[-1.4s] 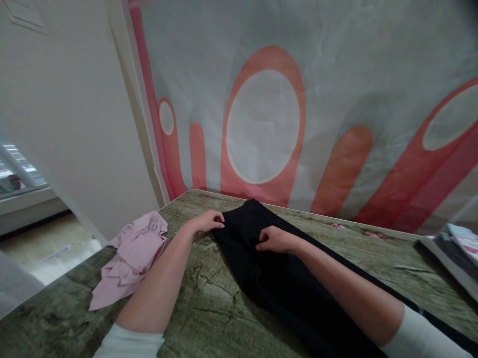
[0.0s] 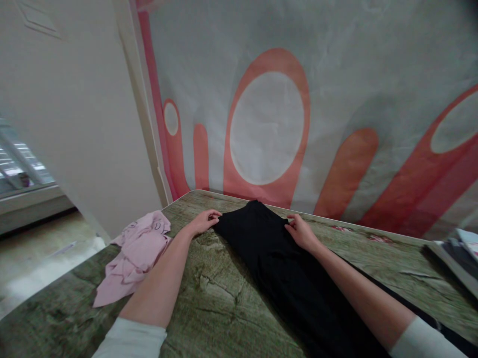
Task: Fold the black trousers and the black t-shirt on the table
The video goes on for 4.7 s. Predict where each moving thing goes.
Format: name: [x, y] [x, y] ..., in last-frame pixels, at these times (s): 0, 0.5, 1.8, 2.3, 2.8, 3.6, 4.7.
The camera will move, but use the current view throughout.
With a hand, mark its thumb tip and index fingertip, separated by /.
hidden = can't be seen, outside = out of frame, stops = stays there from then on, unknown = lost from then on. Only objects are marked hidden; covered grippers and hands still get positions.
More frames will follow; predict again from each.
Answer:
black trousers: [306, 278] [308, 283] [308, 284] [309, 284] [314, 302] [323, 268] [332, 286]
left hand: [220, 221]/[222, 217] [221, 217]/[225, 217] [247, 233]/[244, 219] [251, 238]/[254, 235] [241, 262]/[248, 261] [253, 251]/[260, 243] [279, 235]/[282, 226]
right hand: [287, 225]/[287, 217] [290, 225]/[289, 218] [285, 229]/[282, 221] [292, 227]/[289, 218] [279, 271]/[277, 274] [293, 285]/[302, 301] [355, 345]/outside

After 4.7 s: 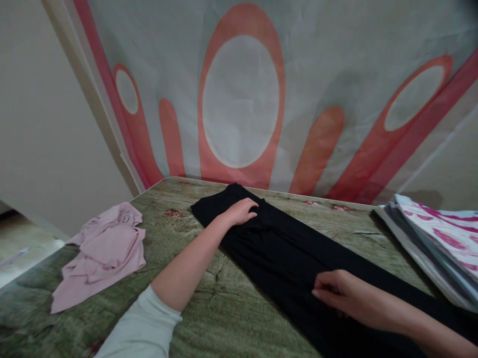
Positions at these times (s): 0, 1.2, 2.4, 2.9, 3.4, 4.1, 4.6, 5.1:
black trousers: [300, 254] [300, 254] [287, 255] [278, 253] [279, 256] [310, 263] [312, 258] [314, 255]
left hand: [256, 216]/[259, 208] [232, 201]/[233, 198] [208, 207]/[205, 208] [213, 207]/[213, 205] [217, 204]/[219, 199] [264, 214]/[260, 204] [259, 200]/[257, 195] [261, 224]/[259, 218]
right hand: [316, 296]/[324, 310] [329, 305]/[329, 313] [271, 223]/[266, 223] [254, 197]/[252, 196] [258, 201]/[256, 194] [327, 265]/[314, 242] [331, 255]/[321, 244] [350, 306]/[351, 307]

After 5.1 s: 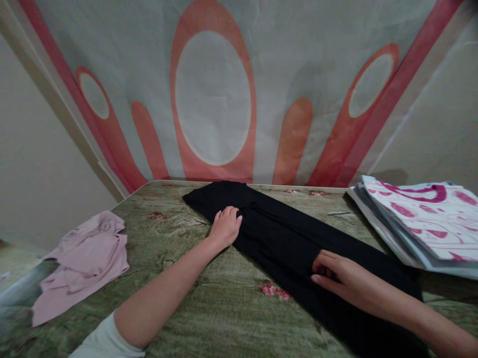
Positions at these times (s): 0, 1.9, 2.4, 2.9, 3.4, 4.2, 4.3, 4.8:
left hand: [241, 217]/[240, 212] [257, 259]/[261, 247] [253, 260]/[262, 260] [255, 258]/[266, 255] [255, 268]/[265, 262] [258, 262]/[262, 240] [258, 265]/[263, 241] [237, 237]/[243, 223]
right hand: [316, 279]/[318, 280] [399, 341]/[353, 298] [359, 321]/[352, 314] [347, 329]/[345, 336] [356, 355]/outside [353, 302]/[357, 305] [354, 302]/[357, 305] unknown

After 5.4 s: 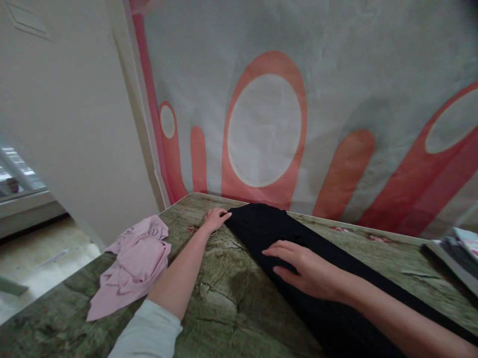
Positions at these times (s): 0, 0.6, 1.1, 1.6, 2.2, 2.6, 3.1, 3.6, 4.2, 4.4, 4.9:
black trousers: [321, 251] [315, 267] [305, 282] [303, 282] [301, 280] [307, 260] [310, 263] [313, 269] [302, 286] stops
left hand: [230, 215]/[227, 215] [220, 218]/[213, 222] [253, 228]/[254, 219] [222, 216]/[221, 212] [211, 214]/[209, 219] [216, 224]/[213, 226] [215, 224]/[210, 227] [261, 240]/[266, 236] [252, 212]/[252, 208] [255, 201]/[256, 201] [258, 204]/[257, 203]

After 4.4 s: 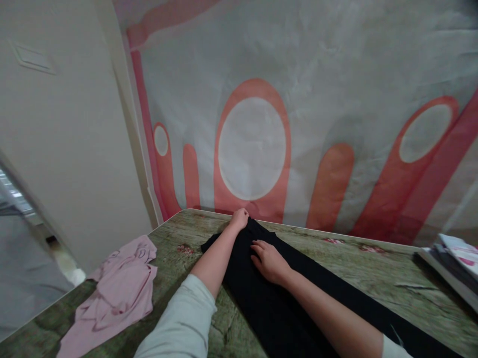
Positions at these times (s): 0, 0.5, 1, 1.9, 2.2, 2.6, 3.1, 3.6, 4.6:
left hand: [247, 215]/[248, 216] [251, 218]/[250, 218] [247, 216]/[248, 216] [248, 220]/[251, 218] [259, 230]/[258, 222] [247, 220]/[246, 211] [250, 249]/[247, 236] [246, 250]/[247, 239] [208, 242]/[207, 245]
right hand: [253, 258]/[251, 248] [253, 256]/[251, 247] [254, 256]/[251, 246] [254, 256]/[251, 247] [254, 257]/[251, 248] [254, 257]/[251, 247] [254, 257]/[253, 243] [266, 250]/[268, 237] [266, 252]/[268, 238]

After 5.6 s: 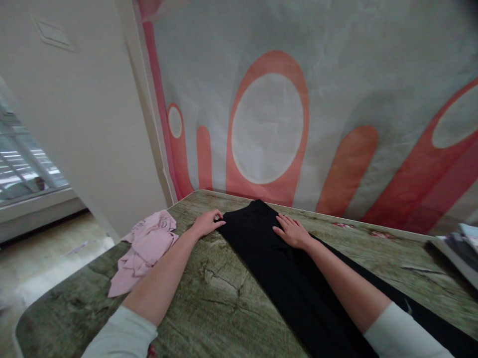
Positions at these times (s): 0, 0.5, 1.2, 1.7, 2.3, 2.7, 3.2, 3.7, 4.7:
black trousers: [308, 278] [313, 282] [323, 285] [338, 296] [340, 297] [341, 302] [315, 280] [301, 264] [303, 269]
left hand: [225, 223]/[222, 219] [265, 243]/[270, 231] unknown
right hand: [274, 228]/[277, 217] [274, 226]/[276, 216] [325, 275]/[314, 252] [372, 302]/[363, 297] [375, 305]/[372, 305] [464, 336]/[462, 341] [428, 311]/[414, 305] [397, 303]/[385, 297] [369, 327]/[366, 326]

